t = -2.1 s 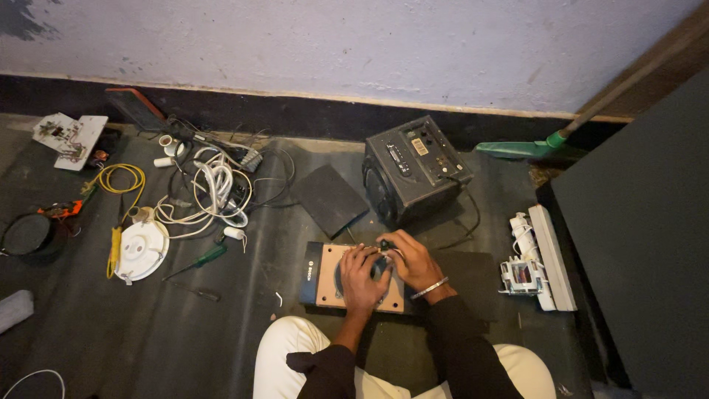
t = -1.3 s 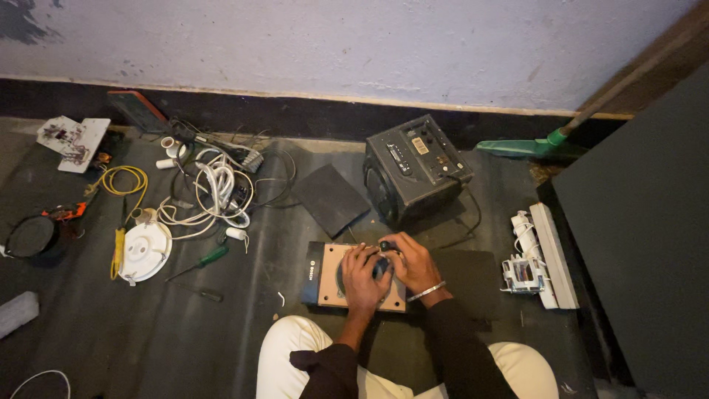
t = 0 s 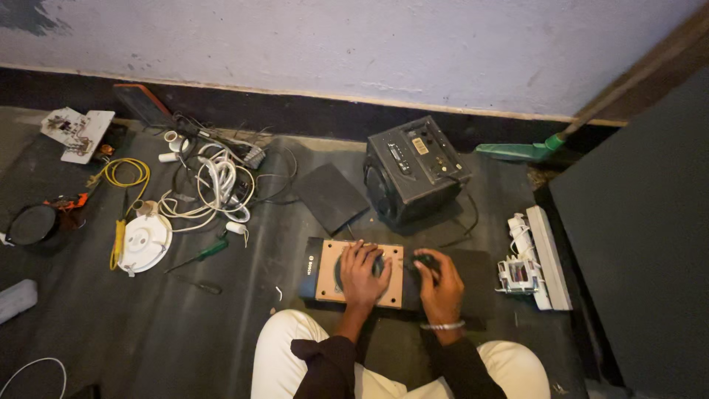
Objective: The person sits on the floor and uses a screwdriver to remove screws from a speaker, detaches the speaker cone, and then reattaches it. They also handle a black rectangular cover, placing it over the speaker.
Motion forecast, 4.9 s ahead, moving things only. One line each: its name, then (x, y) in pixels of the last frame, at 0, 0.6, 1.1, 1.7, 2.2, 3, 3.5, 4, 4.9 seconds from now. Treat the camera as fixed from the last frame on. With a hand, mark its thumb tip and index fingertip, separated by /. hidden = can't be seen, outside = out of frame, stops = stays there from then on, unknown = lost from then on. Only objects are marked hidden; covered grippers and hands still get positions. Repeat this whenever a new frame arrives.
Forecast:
green-handled screwdriver: (421, 259) (428, 289) (427, 292) stops
left hand: (387, 259)/(379, 251) (376, 267)/(382, 256) (382, 314)/(380, 310) (382, 332)/(375, 327) (382, 329)/(375, 324) (390, 332)/(385, 325) (388, 315)/(383, 314) (379, 306)/(379, 298) (380, 306)/(380, 299)
right hand: (420, 264)/(426, 254) (431, 291)/(439, 284) stops

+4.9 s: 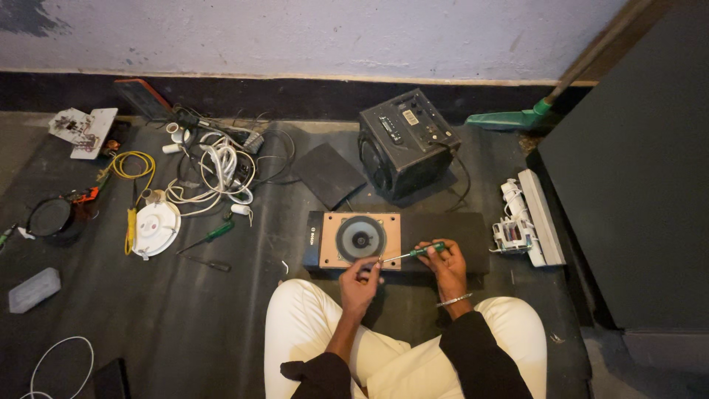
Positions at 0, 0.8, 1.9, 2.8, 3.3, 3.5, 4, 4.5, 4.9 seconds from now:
green-handled screwdriver: (418, 252) (416, 251) (345, 234) (337, 240) (329, 247) (332, 245) stops
left hand: (379, 265)/(378, 259) (377, 265)/(377, 258) (337, 257)/(337, 250) (336, 262)/(336, 254) (335, 257)/(332, 251) (334, 255)/(332, 246) (334, 255)/(334, 243) stops
right hand: (430, 248)/(434, 242) (428, 250)/(432, 242) (340, 240)/(345, 224) (337, 249)/(333, 229) (330, 252)/(323, 240) (332, 252)/(327, 239) (337, 250)/(334, 241) (341, 250)/(340, 237) (339, 248)/(332, 236)

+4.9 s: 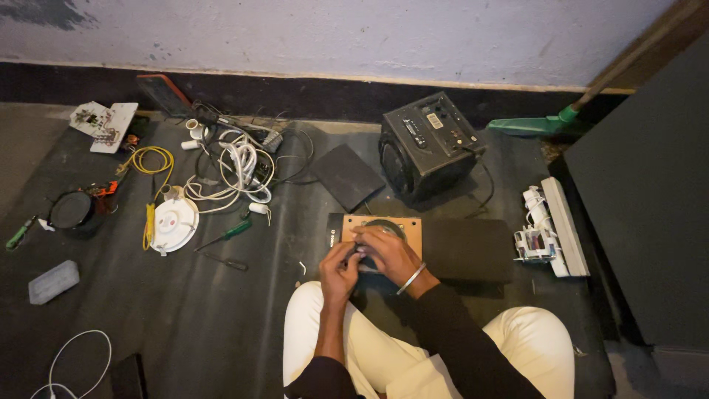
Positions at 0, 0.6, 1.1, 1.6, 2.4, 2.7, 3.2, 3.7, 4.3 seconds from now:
right hand: (364, 251)/(359, 238) (353, 255)/(358, 242) (367, 254)/(354, 243) (355, 253)/(365, 242) (356, 258)/(364, 246) (369, 255)/(355, 241) (359, 259)/(368, 246) (366, 255)/(354, 242) (356, 260)/(347, 247)

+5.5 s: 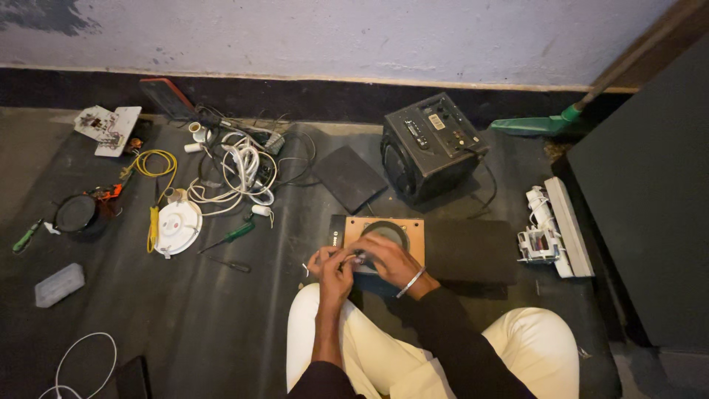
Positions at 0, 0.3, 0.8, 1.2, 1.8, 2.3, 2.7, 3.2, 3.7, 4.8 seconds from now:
green-handled screwdriver: (360, 255) (363, 251) (356, 257) (360, 253) (362, 253) (362, 254) (420, 246) (436, 250) (432, 249) (421, 258)
left hand: (353, 259)/(353, 251) (359, 264)/(353, 252) (355, 262)/(350, 253) (354, 265)/(357, 248) (358, 260)/(356, 251) (358, 263)/(358, 249) (404, 294)/(395, 289) (390, 298)/(390, 298) (407, 285)/(403, 275) (374, 254)/(378, 253)
right hand: (371, 259)/(352, 248) (362, 257)/(362, 244) (365, 262)/(345, 249) (358, 260)/(364, 248) (362, 260)/(360, 250) (359, 260)/(362, 250) (430, 253)/(440, 244) (453, 258)/(460, 253) (450, 257)/(456, 250) (441, 262)/(447, 256)

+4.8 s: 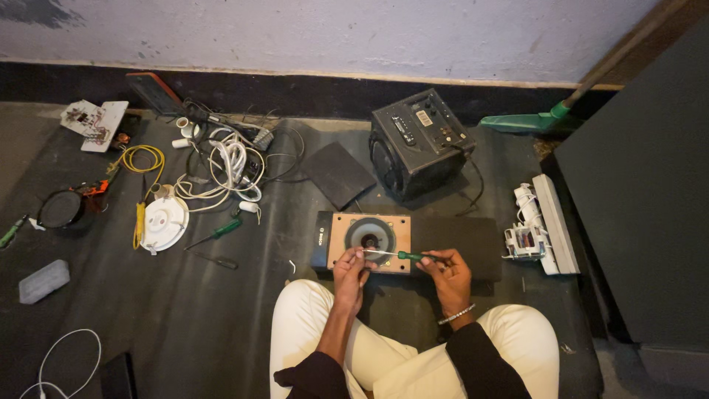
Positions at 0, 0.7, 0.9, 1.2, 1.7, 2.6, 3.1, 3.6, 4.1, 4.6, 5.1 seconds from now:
green-handled screwdriver: (407, 256) (407, 257) (407, 257) (407, 257) (402, 256) (372, 224) (365, 214) (364, 213) (360, 213) (349, 210) (342, 207)
small metal screw: (363, 250) (363, 252) (363, 252) (364, 251) (362, 248) (360, 222) (358, 227) (359, 226) (359, 224) (356, 224) hidden
left hand: (360, 252)/(364, 251) (359, 252)/(364, 249) (360, 252)/(363, 249) (360, 253)/(364, 250) (357, 248)/(361, 244) (356, 225)/(360, 220) (358, 229)/(358, 223) (360, 224)/(358, 218) (355, 223)/(357, 218) stops
right hand: (426, 260)/(433, 255) (425, 262)/(431, 256) (426, 262)/(431, 256) (426, 262)/(432, 256) (420, 265)/(427, 257) (378, 232)/(384, 225) (373, 216)/(378, 207) (372, 214)/(377, 206) (367, 217)/(370, 206) (353, 214)/(355, 204) (345, 209)/(341, 197)

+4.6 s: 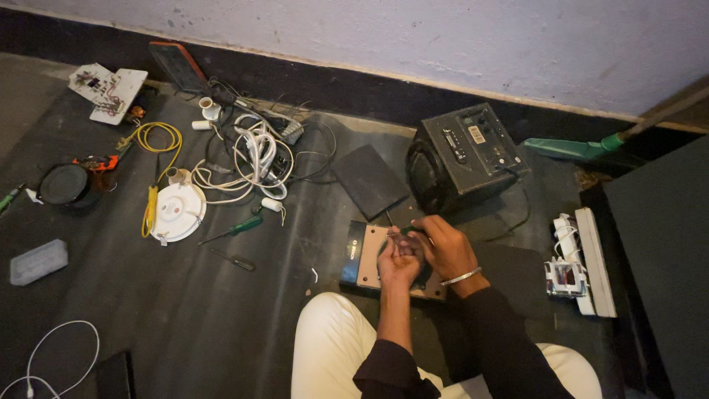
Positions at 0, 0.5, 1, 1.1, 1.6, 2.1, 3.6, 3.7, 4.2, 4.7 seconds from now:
green-handled screwdriver: (409, 229) (401, 225) (404, 228) (405, 228) (404, 226) (430, 236) (461, 267) (455, 255) (416, 221) (406, 224)
right hand: (413, 234)/(417, 224) (403, 227)/(401, 214) (406, 233)/(402, 214) (406, 231)/(406, 215) (405, 231)/(407, 217) (431, 242)/(441, 231) (462, 275)/(476, 261) (454, 261)/(469, 246) (417, 224)/(421, 212) (405, 227)/(408, 212)

